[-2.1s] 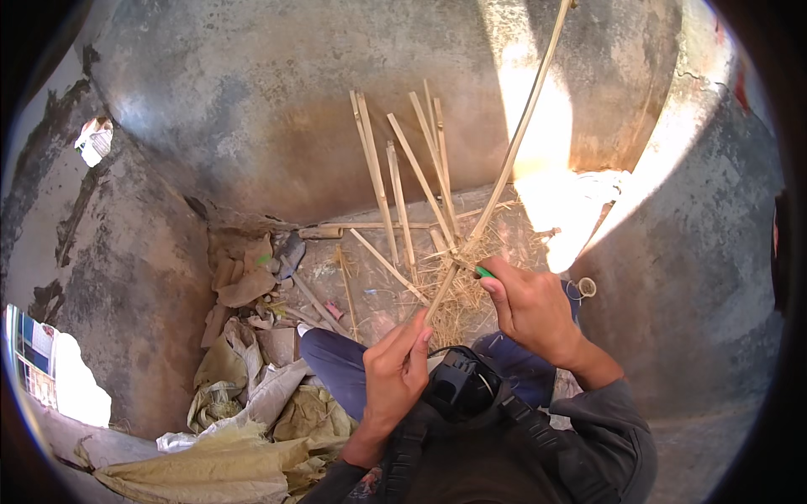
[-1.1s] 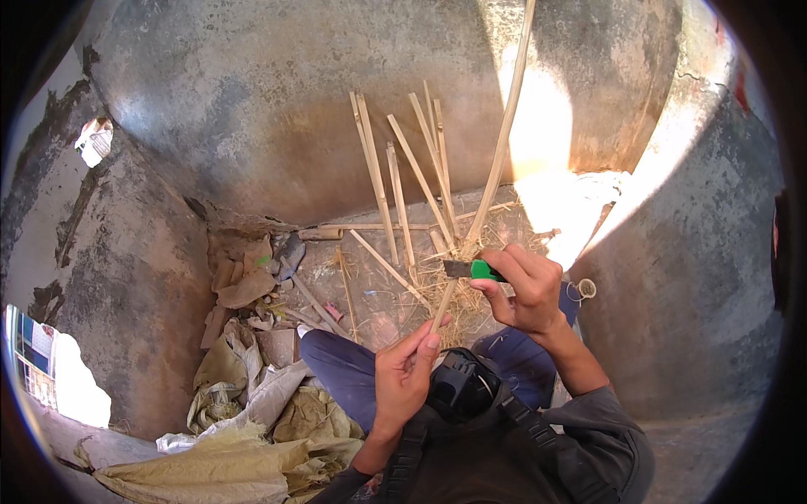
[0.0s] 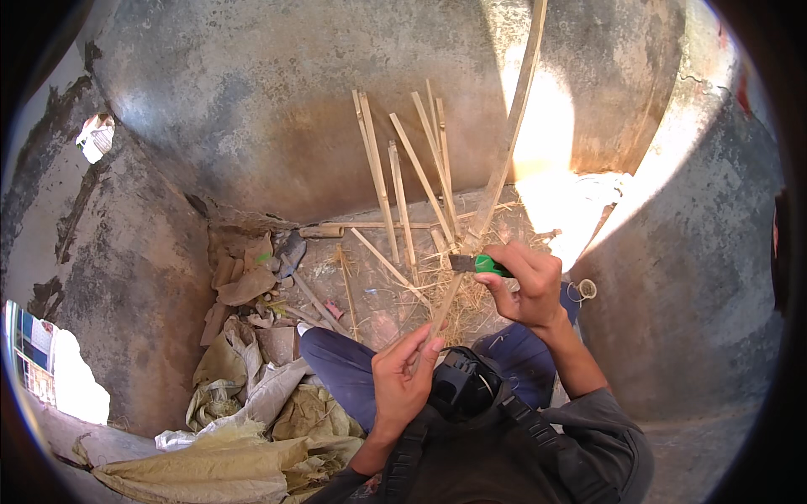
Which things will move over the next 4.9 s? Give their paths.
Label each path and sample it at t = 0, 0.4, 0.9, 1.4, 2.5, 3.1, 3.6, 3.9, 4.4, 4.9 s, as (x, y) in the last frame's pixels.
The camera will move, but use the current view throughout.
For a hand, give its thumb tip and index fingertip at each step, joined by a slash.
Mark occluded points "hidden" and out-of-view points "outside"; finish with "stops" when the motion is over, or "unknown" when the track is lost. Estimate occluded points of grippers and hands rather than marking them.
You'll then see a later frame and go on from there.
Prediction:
long bamboo strip: (478, 228) (487, 215) (481, 196) (487, 211) (480, 220) (483, 217) (445, 200) (456, 199) (459, 202) (465, 204)
green utility knife: (484, 263) (494, 256) (452, 321) (494, 242) (484, 253) (489, 249) (460, 309) (446, 313) (465, 264) (477, 238)
left hand: (437, 341)/(435, 320) (440, 349)/(444, 333) (440, 339)/(432, 345) (440, 348)/(445, 337) (435, 349)/(448, 347) (432, 345)/(447, 348) (418, 340)/(444, 350) (428, 341)/(444, 346) (427, 341)/(438, 345) (430, 342)/(437, 344)
right hand: (472, 276)/(484, 256) (481, 267)/(491, 253) (446, 333)/(457, 311) (485, 250)/(497, 236) (476, 263)/(487, 249) (484, 256)/(487, 247) (455, 320)/(464, 298) (441, 327)/(453, 305) (459, 274)/(471, 258) (470, 246)/(481, 232)

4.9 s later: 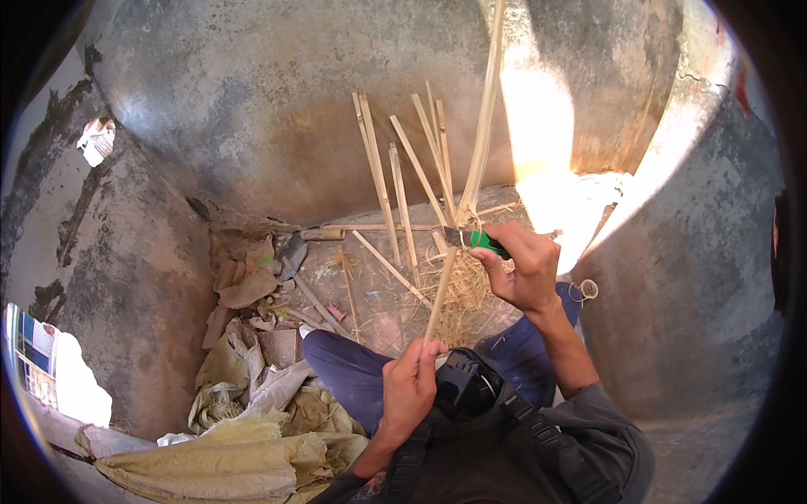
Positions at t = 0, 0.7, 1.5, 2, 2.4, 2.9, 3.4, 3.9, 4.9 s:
long bamboo strip: (467, 205) (460, 204) (457, 197) (456, 197) (466, 217) (454, 222) (463, 233) (473, 244) (466, 257)
green utility knife: (479, 239) (495, 280) (453, 315) (461, 282) (480, 248) (490, 314) (489, 266) (481, 287) (485, 294)
left hand: (433, 343)/(440, 345) (426, 341)/(448, 359) (442, 341)/(447, 360) (439, 341)/(443, 363) (443, 346)/(446, 368) (426, 342)/(440, 348) (420, 346)/(427, 361) (433, 331)/(444, 341) (438, 317)/(451, 331)
right hand: (472, 247)/(483, 233) (491, 290)/(488, 274) (449, 326)/(460, 304) (458, 288)/(471, 271) (471, 255)/(480, 243) (488, 316)/(480, 311) (492, 271)/(485, 265) (448, 301)/(449, 286) (479, 299)/(472, 293)

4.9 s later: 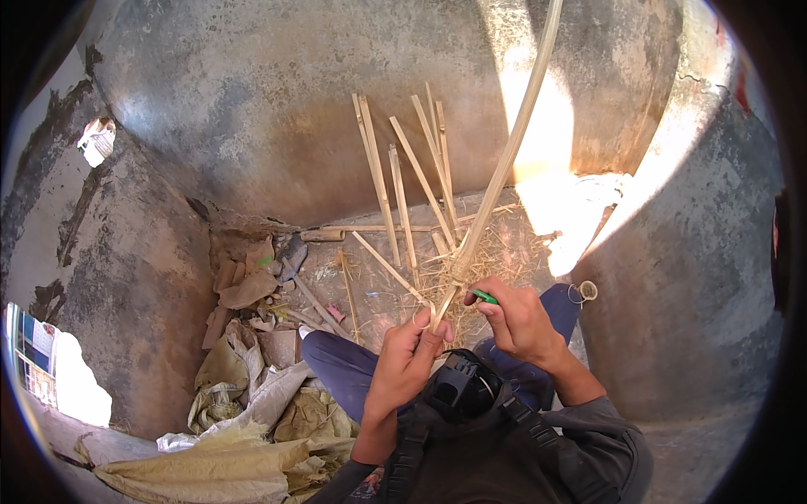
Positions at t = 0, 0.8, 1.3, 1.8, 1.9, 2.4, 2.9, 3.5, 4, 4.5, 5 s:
long bamboo strip: (464, 260) (470, 270) (462, 270) (460, 281) (455, 279) (459, 271) (470, 282) (467, 278) (463, 279) (452, 279) (468, 284)
green utility knife: (483, 296) (490, 304) (487, 302) (488, 308) (485, 307) (486, 306) (495, 310) (490, 309) (483, 311) (487, 309) (489, 307)
left hand: (436, 320)/(449, 333) (435, 325)/(450, 340) (433, 324)/(453, 336) (441, 338)/(439, 340) (438, 334)/(434, 336) (428, 326)/(440, 342) (442, 329)/(445, 341) (445, 331)/(447, 332) (440, 331)/(436, 333) (424, 320)/(434, 354) (448, 334)/(451, 349)
right hand: (477, 302)/(470, 295) (478, 312)/(481, 301) (477, 311)/(481, 298) (478, 321)/(489, 308) (477, 318)/(488, 305) (479, 315)/(487, 303) (485, 315)/(491, 308) (478, 319)/(488, 309) (470, 322)/(478, 310) (474, 316)/(477, 305) (472, 312)/(480, 302)

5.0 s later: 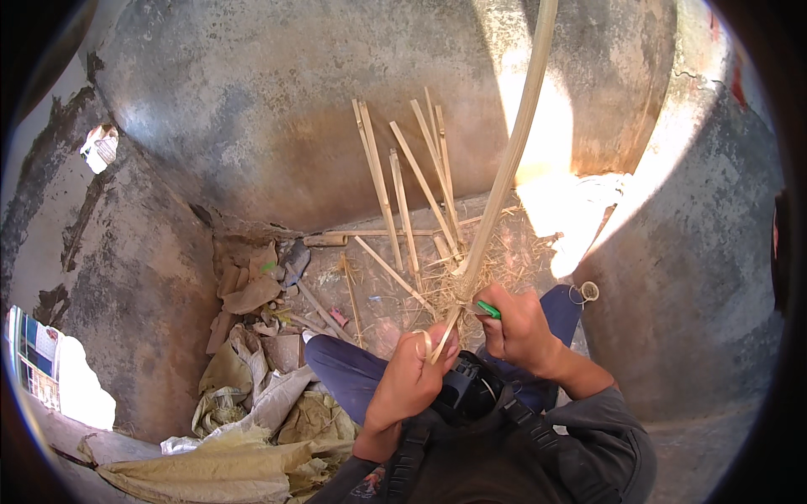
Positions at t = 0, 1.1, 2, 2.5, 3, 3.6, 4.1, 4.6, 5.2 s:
long bamboo strip: (467, 286) (452, 275) (453, 271) (451, 263) (444, 255) (450, 262) (422, 273) (442, 277) (447, 275)
green utility knife: (488, 309) (513, 270) (477, 301) (473, 294) (466, 288) (473, 293) (491, 297) (474, 305) (477, 309)
left hand: (447, 335)/(451, 350) (427, 320)/(435, 345) (427, 317)/(437, 344) (425, 309)/(443, 337) (446, 315)/(448, 310) (432, 321)/(441, 332) (413, 320)/(421, 349) (425, 319)/(434, 347) (434, 322)/(430, 325)
right hand: (471, 313)/(479, 304) (502, 285)/(498, 259) (470, 315)/(472, 285) (465, 308)/(470, 273) (460, 302)/(464, 263) (473, 314)/(459, 275) (482, 307)/(475, 287) (467, 316)/(464, 297) (468, 319)/(480, 306)

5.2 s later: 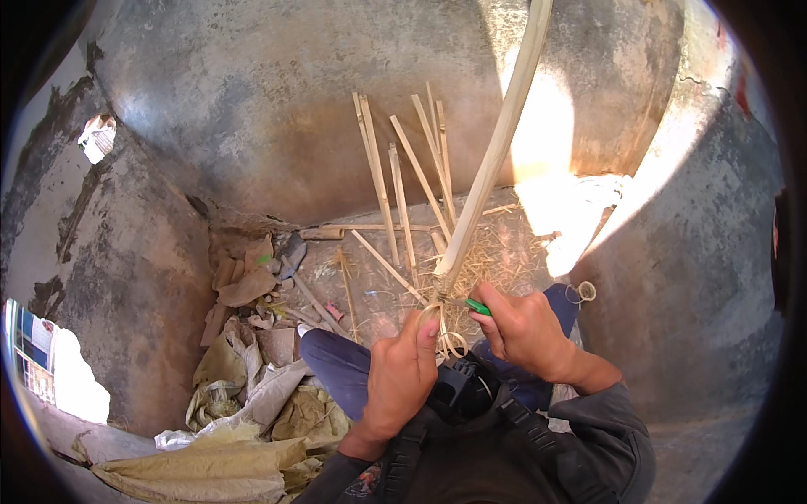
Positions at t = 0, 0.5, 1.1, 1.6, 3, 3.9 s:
long bamboo strip: (448, 271) (447, 270) (448, 243) (415, 216) (454, 251) (467, 205)
green utility knife: (477, 306) (472, 305) (467, 277) (504, 239) (495, 263) (470, 299)
left hand: (433, 319)/(429, 322) (434, 319)/(423, 326) (443, 303)/(440, 301) (404, 257)/(405, 267) (433, 299)/(444, 320) (442, 322)/(442, 329)
right hand: (467, 316)/(480, 303) (460, 314)/(473, 302) (467, 282)/(463, 307) (496, 255)/(502, 237) (464, 270)/(460, 246) (460, 308)/(461, 287)

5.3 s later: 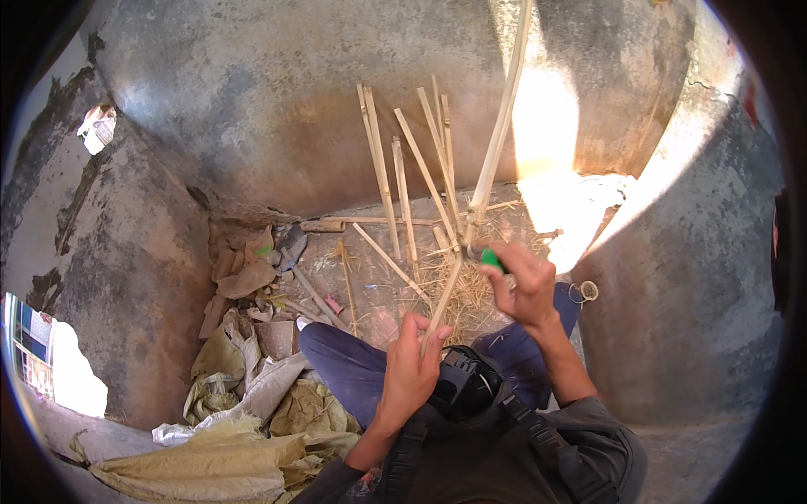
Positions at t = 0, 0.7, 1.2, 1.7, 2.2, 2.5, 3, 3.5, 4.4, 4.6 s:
long bamboo strip: (478, 207) (482, 211) (480, 226) (485, 213) (503, 183) (498, 178) (489, 204) (503, 203) stops
green utility knife: (489, 257) (466, 293) (490, 264) (494, 251) (461, 311) (457, 313) (503, 242) (502, 261) (510, 239) (515, 243)
left hand: (443, 328)/(429, 332) (440, 329)/(438, 332) (441, 340)/(437, 346) (439, 338)/(436, 344) (439, 333)/(439, 348) (438, 330)/(439, 346) (434, 343)/(430, 362) (433, 339)/(438, 346) (439, 349)/(440, 362) (440, 349)/(443, 365)
right hand: (469, 278)/(474, 256) (460, 303)/(464, 279) (480, 272)/(484, 254) (485, 256)/(490, 238) (455, 321)/(461, 298) (451, 324)/(458, 300) (494, 249)/(500, 232) (489, 269)/(496, 250) (498, 248)/(507, 234) (501, 248)/(509, 234)

